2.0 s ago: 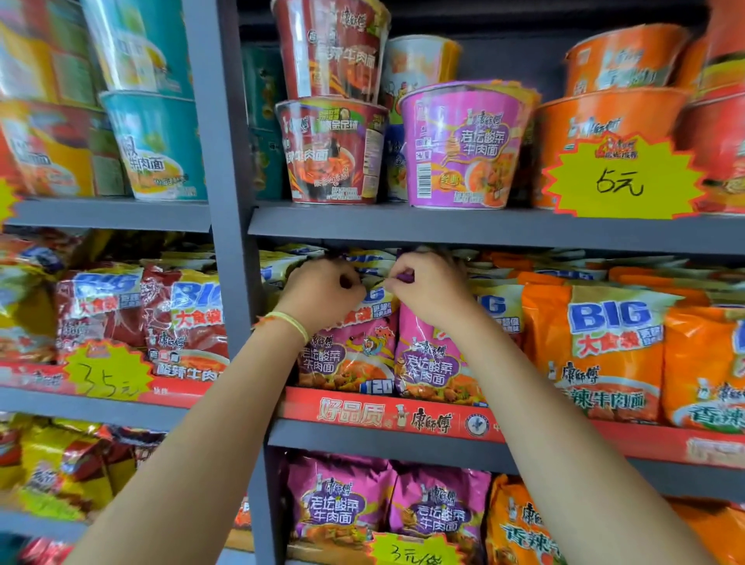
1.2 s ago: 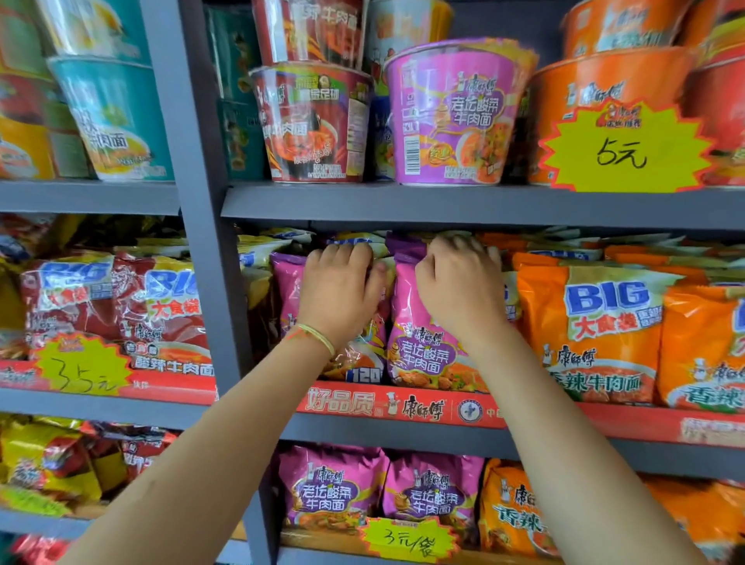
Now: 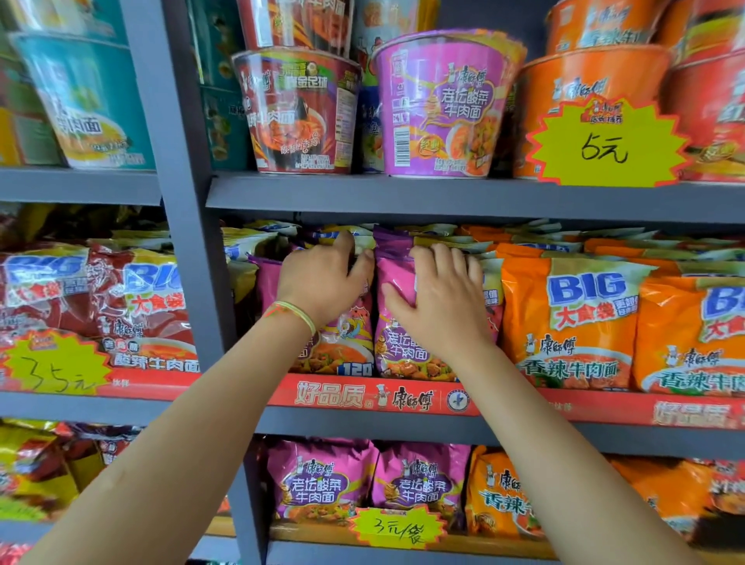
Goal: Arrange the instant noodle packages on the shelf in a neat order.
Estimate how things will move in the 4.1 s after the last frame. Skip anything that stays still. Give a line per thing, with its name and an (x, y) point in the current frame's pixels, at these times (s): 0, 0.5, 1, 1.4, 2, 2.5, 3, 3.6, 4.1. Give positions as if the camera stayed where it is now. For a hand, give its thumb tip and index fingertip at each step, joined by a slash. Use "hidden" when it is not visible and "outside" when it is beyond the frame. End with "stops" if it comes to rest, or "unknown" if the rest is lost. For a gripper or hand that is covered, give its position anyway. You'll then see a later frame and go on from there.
left hand: (368, 244)/(347, 247) (353, 245)/(345, 238) (349, 262)/(341, 271) (361, 250)/(352, 261) (369, 245)/(338, 263) (364, 267)/(344, 258) (377, 331)/(354, 265) (381, 336)/(350, 260) (363, 309)/(334, 252)
right hand: (391, 280)/(418, 264) (391, 274)/(410, 271) (398, 270)/(414, 261) (399, 268)/(416, 262) (400, 267)/(417, 263) (390, 273)/(411, 260) (383, 261)/(390, 230) (389, 298)/(405, 249) (384, 333)/(388, 264)

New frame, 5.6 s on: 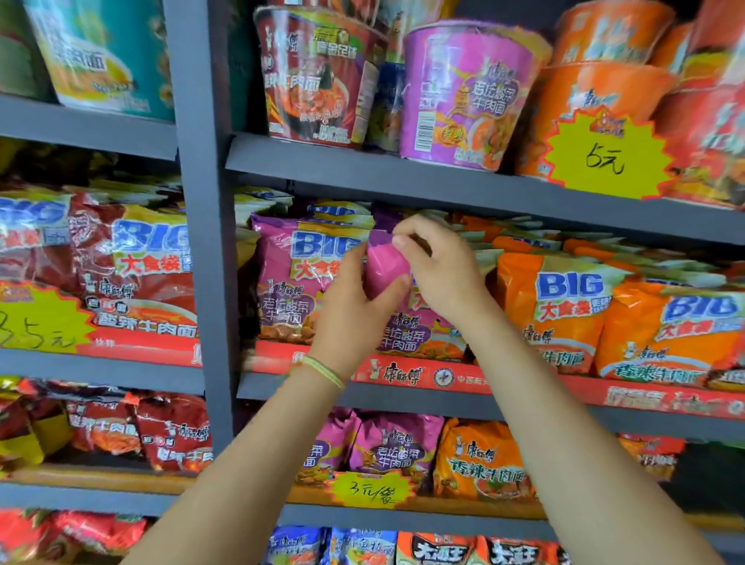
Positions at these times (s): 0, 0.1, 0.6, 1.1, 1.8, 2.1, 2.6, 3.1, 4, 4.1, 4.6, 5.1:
orange BIG noodle packet: (554, 315) (554, 315) (554, 315) (554, 315) (554, 315) (554, 315) (554, 315) (554, 315) (540, 308) (542, 307) (539, 308) (546, 308)
orange BIG noodle packet: (669, 334) (669, 334) (669, 334) (669, 334) (669, 334) (669, 334) (669, 334) (669, 334) (669, 334) (669, 334) (669, 334) (654, 330)
left hand: (411, 279)/(386, 258) (400, 269)/(386, 277) (365, 250)/(360, 281) (455, 245)/(444, 256) (453, 238)/(448, 240) (455, 242)/(442, 242) (462, 243)/(451, 240) (417, 228)/(397, 235) (467, 308)/(458, 274) (470, 306)/(455, 291) (481, 319)/(464, 325) (590, 318)/(573, 274)
right hand: (398, 236)/(392, 243) (400, 234)/(398, 240) (486, 242)/(485, 244) (491, 244)/(493, 239) (474, 263)/(477, 283) (480, 279)/(481, 283) (457, 327)/(458, 313) (439, 319)/(437, 285) (505, 265)/(518, 241) (529, 255)/(527, 247) (531, 253)/(525, 244) (628, 305)/(623, 275)

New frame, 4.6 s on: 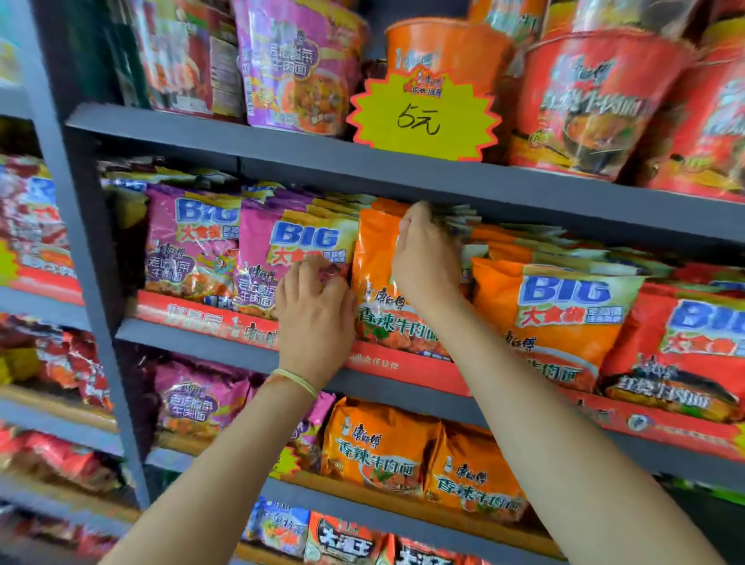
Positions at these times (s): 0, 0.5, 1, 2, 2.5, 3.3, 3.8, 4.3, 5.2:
orange BIG noodle packet: (549, 326) (548, 323) (528, 313) (522, 318) (520, 317) (525, 318) (524, 314) (528, 317) (535, 319)
left hand: (346, 291)/(336, 298) (462, 300)/(453, 254) (452, 301)/(456, 244) (581, 367)/(578, 281) (581, 357)/(575, 280) (587, 347)/(591, 292) (553, 350)/(545, 286) (562, 351)/(560, 288) (558, 349)/(555, 290)
right hand: (410, 229)/(407, 221) (485, 284)/(492, 254) (483, 245)/(482, 235) (604, 254)/(604, 266) (583, 265)/(575, 267) (574, 251)/(549, 251) (501, 242)/(502, 241) (504, 239)/(505, 234) (551, 258)/(545, 246)

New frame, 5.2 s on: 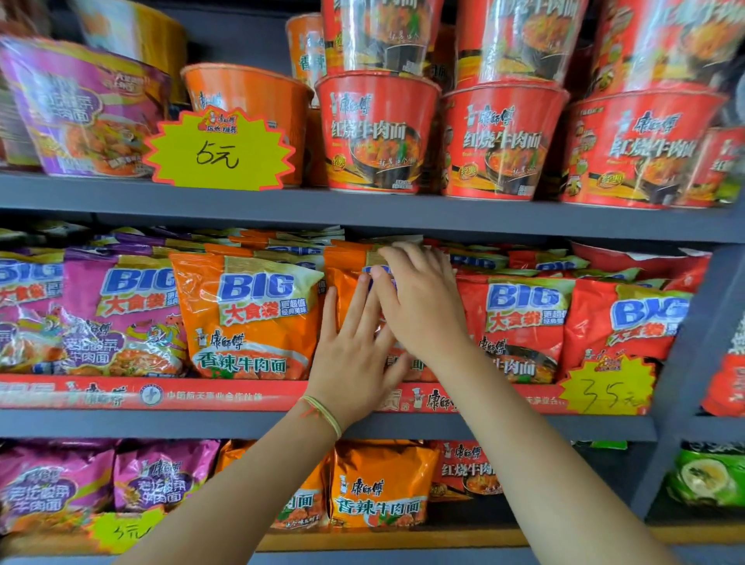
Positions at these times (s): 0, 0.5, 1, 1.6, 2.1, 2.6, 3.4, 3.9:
orange BIG noodle packet: (247, 316) (246, 315) (255, 315) (265, 316) (271, 314) (272, 314) (266, 314) (264, 314)
left hand: (409, 347)/(399, 293) (342, 270)/(320, 258) (306, 278)/(296, 247) (310, 304)/(294, 255) (232, 318)/(206, 273) (248, 355)/(192, 269) (320, 324)/(316, 268) (355, 314)/(321, 258)
right hand: (380, 266)/(382, 255) (346, 320)/(362, 272) (333, 326)/(360, 260) (322, 305)/(339, 253) (317, 261)/(319, 266) (310, 257)/(310, 270) (366, 270)/(376, 276) (359, 271)/(378, 281)

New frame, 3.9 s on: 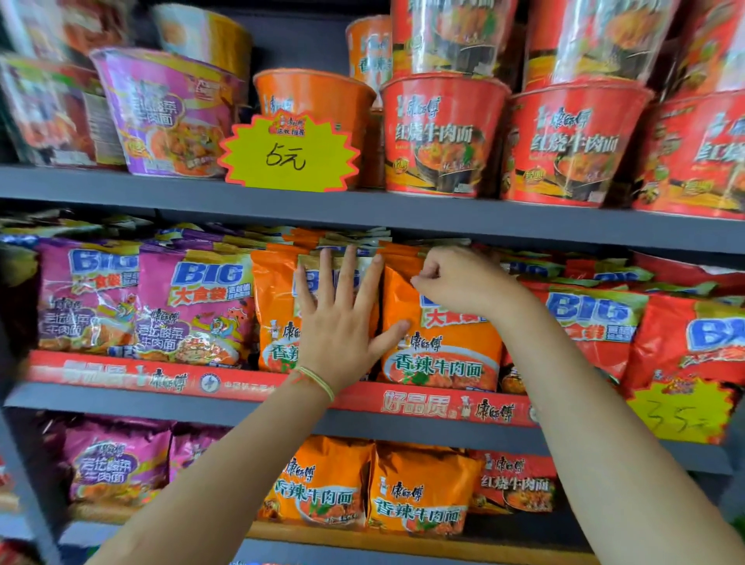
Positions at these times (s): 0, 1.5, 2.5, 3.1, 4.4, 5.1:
orange BIG noodle packet: (314, 312) (343, 314) stops
left hand: (406, 318)/(373, 260) (128, 337)/(124, 310) (100, 340)/(103, 302) (106, 360)/(91, 318) outside outside
right hand: (411, 274)/(429, 285) (181, 340)/(172, 303) (117, 303)/(134, 247) (102, 238)/(100, 249) outside outside

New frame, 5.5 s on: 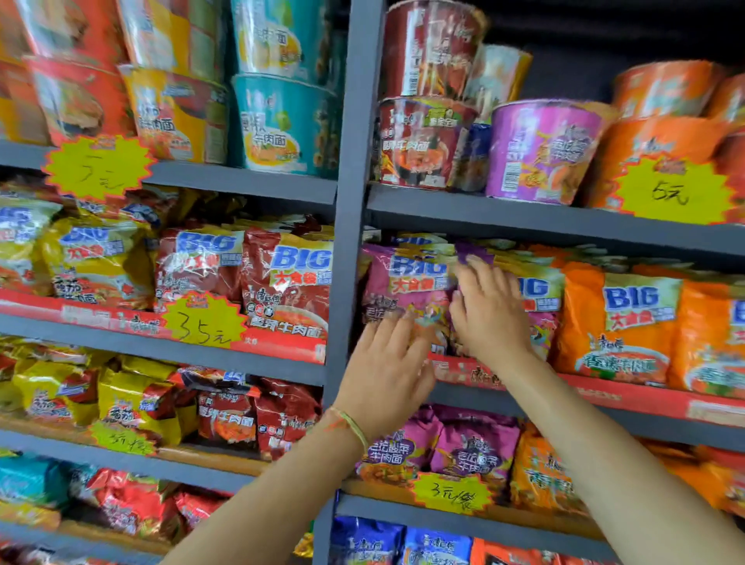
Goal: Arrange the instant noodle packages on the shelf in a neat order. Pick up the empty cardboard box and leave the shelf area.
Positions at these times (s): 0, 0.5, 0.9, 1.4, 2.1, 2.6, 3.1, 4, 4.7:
left hand: (424, 362)/(425, 334) (434, 362)/(422, 335) (441, 357)/(431, 326) (469, 364)/(460, 325) outside unknown
right hand: (458, 296)/(458, 273) (450, 254)/(445, 259) (468, 288)/(469, 270) (481, 308)/(483, 272) outside unknown

